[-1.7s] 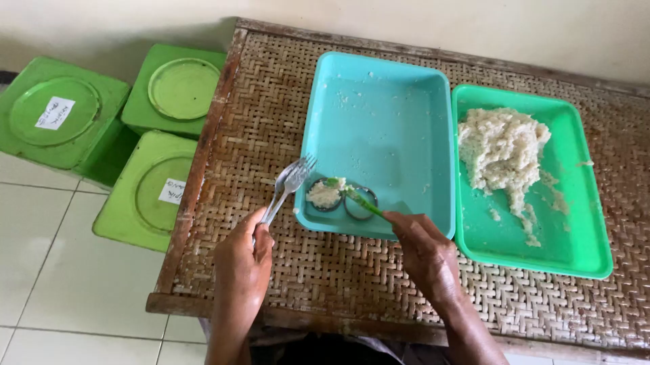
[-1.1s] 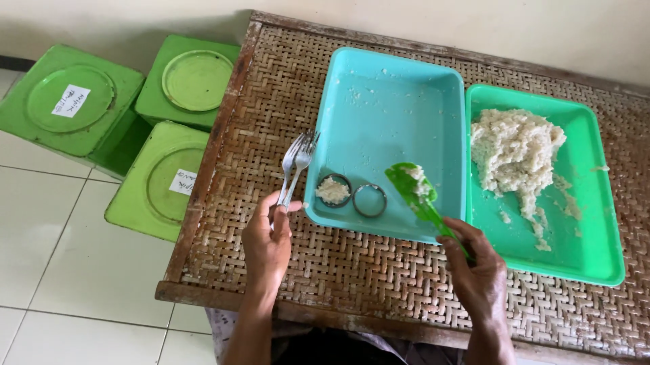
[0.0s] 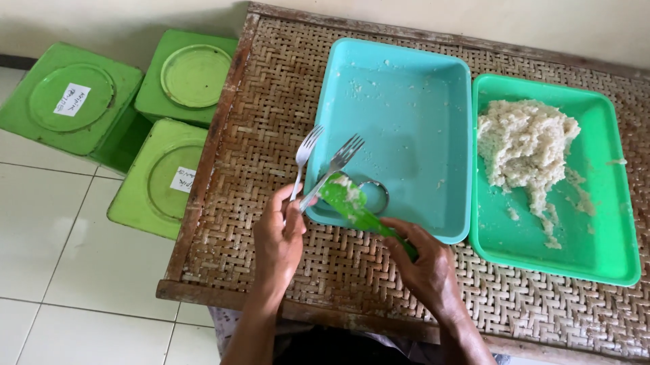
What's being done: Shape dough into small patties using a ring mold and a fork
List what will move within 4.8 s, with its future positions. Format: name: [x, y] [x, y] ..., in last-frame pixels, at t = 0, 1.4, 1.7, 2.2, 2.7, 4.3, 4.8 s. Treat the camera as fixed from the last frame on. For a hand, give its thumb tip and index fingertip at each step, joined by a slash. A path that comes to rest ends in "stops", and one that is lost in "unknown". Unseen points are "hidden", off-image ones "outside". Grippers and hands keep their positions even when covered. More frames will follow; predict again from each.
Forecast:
green plastic spatula: [366, 216] [568, 225] [563, 221] [406, 208] [401, 207] [549, 200] [549, 200]
metal fork: [300, 172] [316, 173] [312, 175] [305, 178] [307, 182] [368, 203] [328, 191]
metal fork: [327, 175] [347, 180] [341, 181] [331, 186] [332, 189] [400, 201] [457, 193]
scoop of white dough: hidden [550, 196] [551, 190] [376, 188] stops
left hand: [302, 205]/[298, 186] [311, 213]/[310, 191] [306, 215]/[306, 191] [297, 217]/[295, 195] [300, 219]/[297, 197] [358, 236]/[364, 226] [312, 213]/[319, 191]
right hand: [388, 243]/[385, 221] [584, 243]/[585, 233] [579, 247]/[582, 232] [439, 236]/[431, 227] [434, 233]/[426, 226] [373, 235]/[372, 220] [463, 183]/[450, 179]

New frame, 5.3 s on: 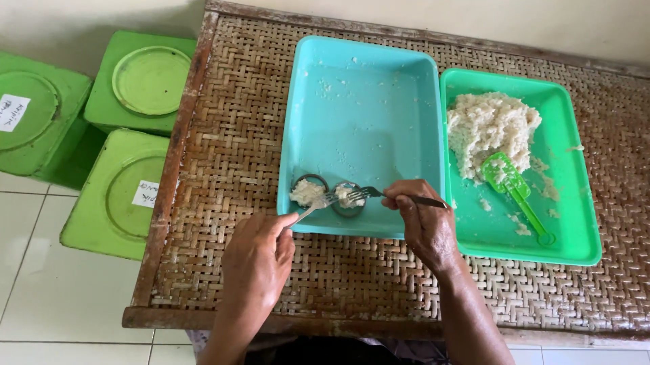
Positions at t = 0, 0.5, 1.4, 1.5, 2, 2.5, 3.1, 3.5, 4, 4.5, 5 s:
metal fork: [306, 213] [313, 213] [325, 224] [325, 225] [320, 218] [319, 218] [311, 219] [309, 222] [313, 222] stops
metal fork: [396, 197] [392, 193] [392, 213] [398, 213] [384, 206] [396, 202] [390, 206] [387, 201] [397, 207] [397, 214] [403, 201]
left hand: [287, 233]/[291, 218] [294, 234]/[300, 217] [302, 242]/[309, 226] [302, 243]/[310, 227] [299, 239]/[305, 222] [296, 241]/[305, 223] [289, 241]/[296, 224] [287, 244]/[295, 227] [292, 241]/[299, 225] stops
right hand: [400, 195]/[391, 193] [394, 194]/[386, 194] [392, 211]/[388, 212] [401, 210]/[394, 213] [384, 204]/[379, 204] [395, 204]/[389, 203] [389, 206]/[382, 204] [385, 206]/[379, 203] [398, 210]/[390, 211] [399, 216]/[390, 218] [409, 199]/[401, 199]

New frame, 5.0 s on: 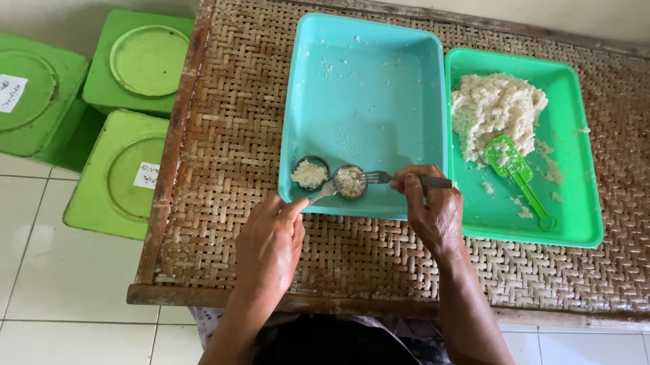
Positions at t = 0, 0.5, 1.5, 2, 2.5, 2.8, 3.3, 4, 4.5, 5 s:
metal fork: [316, 198] [308, 192] [309, 197] [315, 198] [322, 189] [317, 196] [314, 199] [272, 192] [282, 185] [285, 179]
metal fork: [404, 179] [398, 176] [400, 178] [398, 164] [405, 175] [397, 179] [400, 182] [353, 160] [340, 153] [350, 158]
left hand: [296, 220]/[303, 202] [289, 212]/[295, 195] [288, 218]/[295, 201] [295, 217]/[302, 200] [302, 207]/[310, 193] [297, 212]/[305, 196] [293, 219]/[300, 203] [255, 217]/[257, 201] [265, 203]/[269, 191] [268, 198]/[273, 186]
right hand: [410, 177]/[402, 178] [406, 170]/[396, 174] [408, 170]/[397, 173] [406, 155]/[395, 162] [414, 168]/[399, 174] [405, 168]/[390, 173] [407, 173]/[392, 180] [358, 155]/[348, 156] [342, 146]/[333, 154] [349, 155]/[342, 159]

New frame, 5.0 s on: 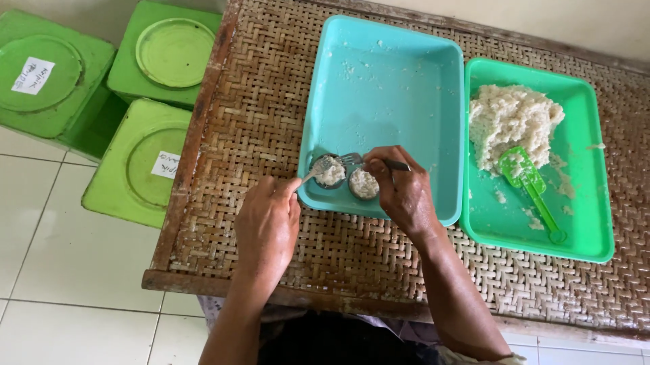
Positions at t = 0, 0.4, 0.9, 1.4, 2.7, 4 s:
metal fork: [307, 177] [301, 176] [281, 176] [292, 181] [296, 174] [290, 181]
metal fork: [375, 161] [375, 161] [360, 169] [368, 161] [373, 161] [375, 159]
left hand: [290, 195]/[295, 184] [280, 196]/[285, 181] [262, 205]/[266, 183] [273, 206]/[277, 186] [277, 197]/[283, 178] [271, 207]/[275, 187]
right hand: [373, 158]/[366, 162] [373, 157]/[365, 163] [359, 166]/[354, 164] [374, 156]/[366, 158] stops

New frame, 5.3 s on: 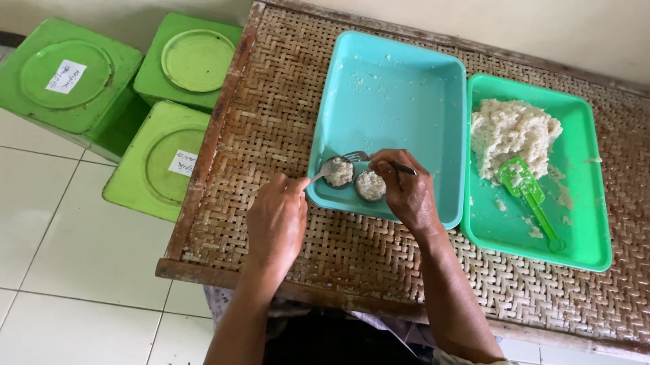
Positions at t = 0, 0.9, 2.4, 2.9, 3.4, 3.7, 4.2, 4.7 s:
metal fork: [316, 177] [313, 178] [312, 188] [310, 187] [314, 181] [311, 182] [309, 181] [299, 179]
metal fork: [381, 161] [375, 163] [380, 166] [382, 170] [376, 157] [377, 158] [373, 159] [368, 160]
left hand: [299, 193]/[303, 182] [294, 192]/[299, 182] [292, 206]/[297, 194] [290, 206]/[296, 192] [294, 197]/[300, 187] [292, 198]/[298, 186] [291, 198]/[296, 184] [279, 200]/[286, 184]

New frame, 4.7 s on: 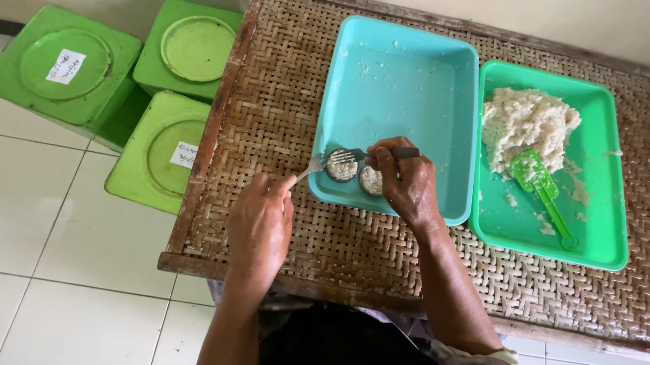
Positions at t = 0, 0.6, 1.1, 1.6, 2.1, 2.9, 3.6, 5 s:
metal fork: [304, 173] [304, 177] [316, 182] [312, 177] [329, 183] [362, 189] [412, 222] [399, 183]
metal fork: [376, 154] [374, 157] [392, 163] [396, 152] [408, 164] [440, 182] [440, 205] [403, 177]
left hand: [282, 196]/[290, 179] [283, 198]/[290, 181] [295, 201]/[301, 185] [293, 195]/[298, 182] [310, 196]/[318, 184] [342, 202]/[354, 188] [399, 233]/[411, 238] [387, 228]/[384, 213]
right hand: [381, 147]/[369, 154] [380, 148]/[369, 155] [400, 155]/[387, 162] [402, 145]/[389, 152] [417, 156]/[405, 160] [445, 180]/[432, 182] [447, 246]/[431, 226] [552, 220]/[568, 213]

